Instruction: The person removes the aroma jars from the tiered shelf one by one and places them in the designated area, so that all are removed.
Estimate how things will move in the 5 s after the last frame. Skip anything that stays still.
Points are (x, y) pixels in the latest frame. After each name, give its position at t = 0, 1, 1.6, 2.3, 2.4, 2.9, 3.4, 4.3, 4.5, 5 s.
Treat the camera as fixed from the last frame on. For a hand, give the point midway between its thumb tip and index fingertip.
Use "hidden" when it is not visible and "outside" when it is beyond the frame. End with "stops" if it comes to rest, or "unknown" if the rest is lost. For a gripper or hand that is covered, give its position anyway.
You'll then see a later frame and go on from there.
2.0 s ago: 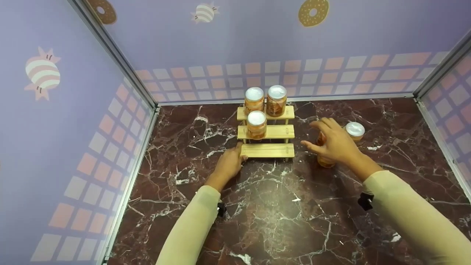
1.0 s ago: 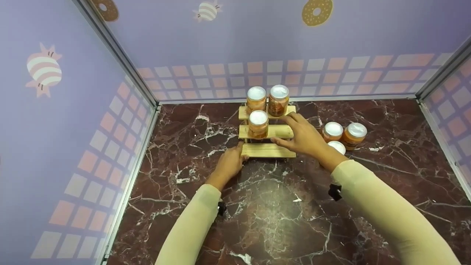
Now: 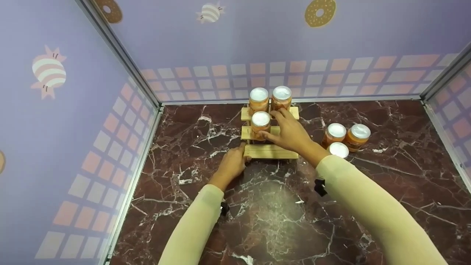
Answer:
orange aroma jar with white lid: (261, 126) (260, 126) (266, 131) (286, 134) (290, 133) (306, 133) (319, 132) (351, 133) (357, 133) (367, 136)
right hand: (263, 121) (259, 120) (264, 125) (283, 128) (288, 127) (305, 127) (319, 126) (351, 127) (357, 128) (368, 130)

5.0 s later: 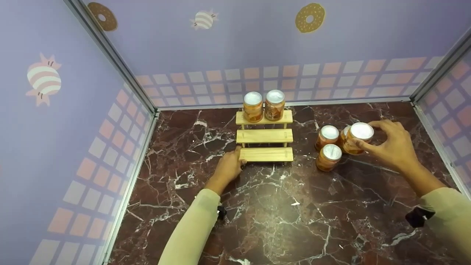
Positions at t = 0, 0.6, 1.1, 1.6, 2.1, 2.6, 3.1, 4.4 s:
orange aroma jar with white lid: (358, 138) (358, 145) (354, 152) (352, 154) (351, 155) (351, 155) (352, 155) (339, 152)
right hand: (359, 131) (359, 139) (355, 145) (354, 148) (353, 150) (353, 149) (353, 150) (349, 135)

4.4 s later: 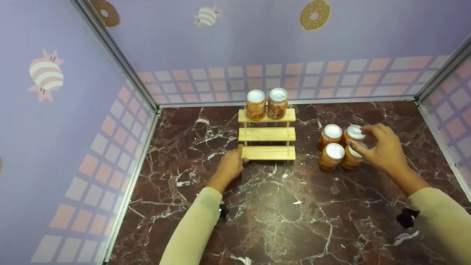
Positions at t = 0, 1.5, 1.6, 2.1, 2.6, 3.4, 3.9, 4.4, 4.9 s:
brown-orange aroma jar with white lid: (277, 103) (277, 103) (277, 103) (277, 103) (277, 103) (278, 103) (278, 103) (284, 104) (294, 113)
right hand: (353, 135) (299, 115) (297, 114) (288, 108) (283, 101) (275, 97) (275, 97) (282, 98) (293, 106)

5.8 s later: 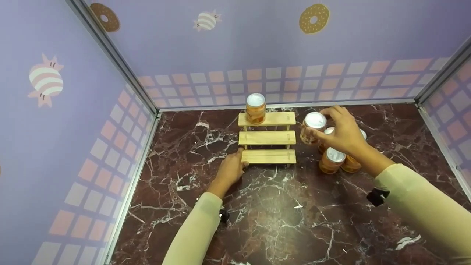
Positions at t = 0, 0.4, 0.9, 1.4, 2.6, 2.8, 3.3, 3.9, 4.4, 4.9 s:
brown-orange aroma jar with white lid: (313, 128) (322, 135) (329, 143) (332, 151) (335, 163) (336, 166) (336, 172) (336, 177) stops
right hand: (313, 121) (321, 128) (328, 136) (332, 143) (336, 157) (336, 160) (336, 165) (336, 171) (336, 173) (335, 175)

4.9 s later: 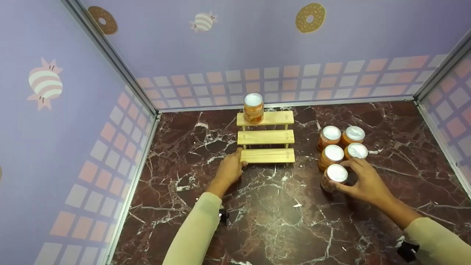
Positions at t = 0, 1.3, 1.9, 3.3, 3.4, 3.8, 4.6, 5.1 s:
right hand: (334, 173) (335, 174) (336, 164) (286, 121) (283, 119) (272, 112) (256, 105) (251, 102)

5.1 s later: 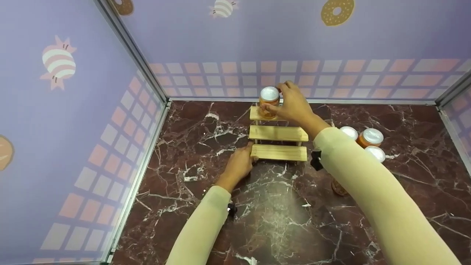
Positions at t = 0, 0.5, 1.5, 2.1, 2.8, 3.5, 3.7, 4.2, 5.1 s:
orange aroma jar with white lid: (269, 102) (269, 103) (283, 108) (301, 118) (324, 129) (346, 139) (351, 141) (367, 147) (380, 162)
right hand: (267, 96) (267, 95) (281, 103) (299, 112) (324, 122) (345, 132) (351, 134) (366, 141) (381, 155)

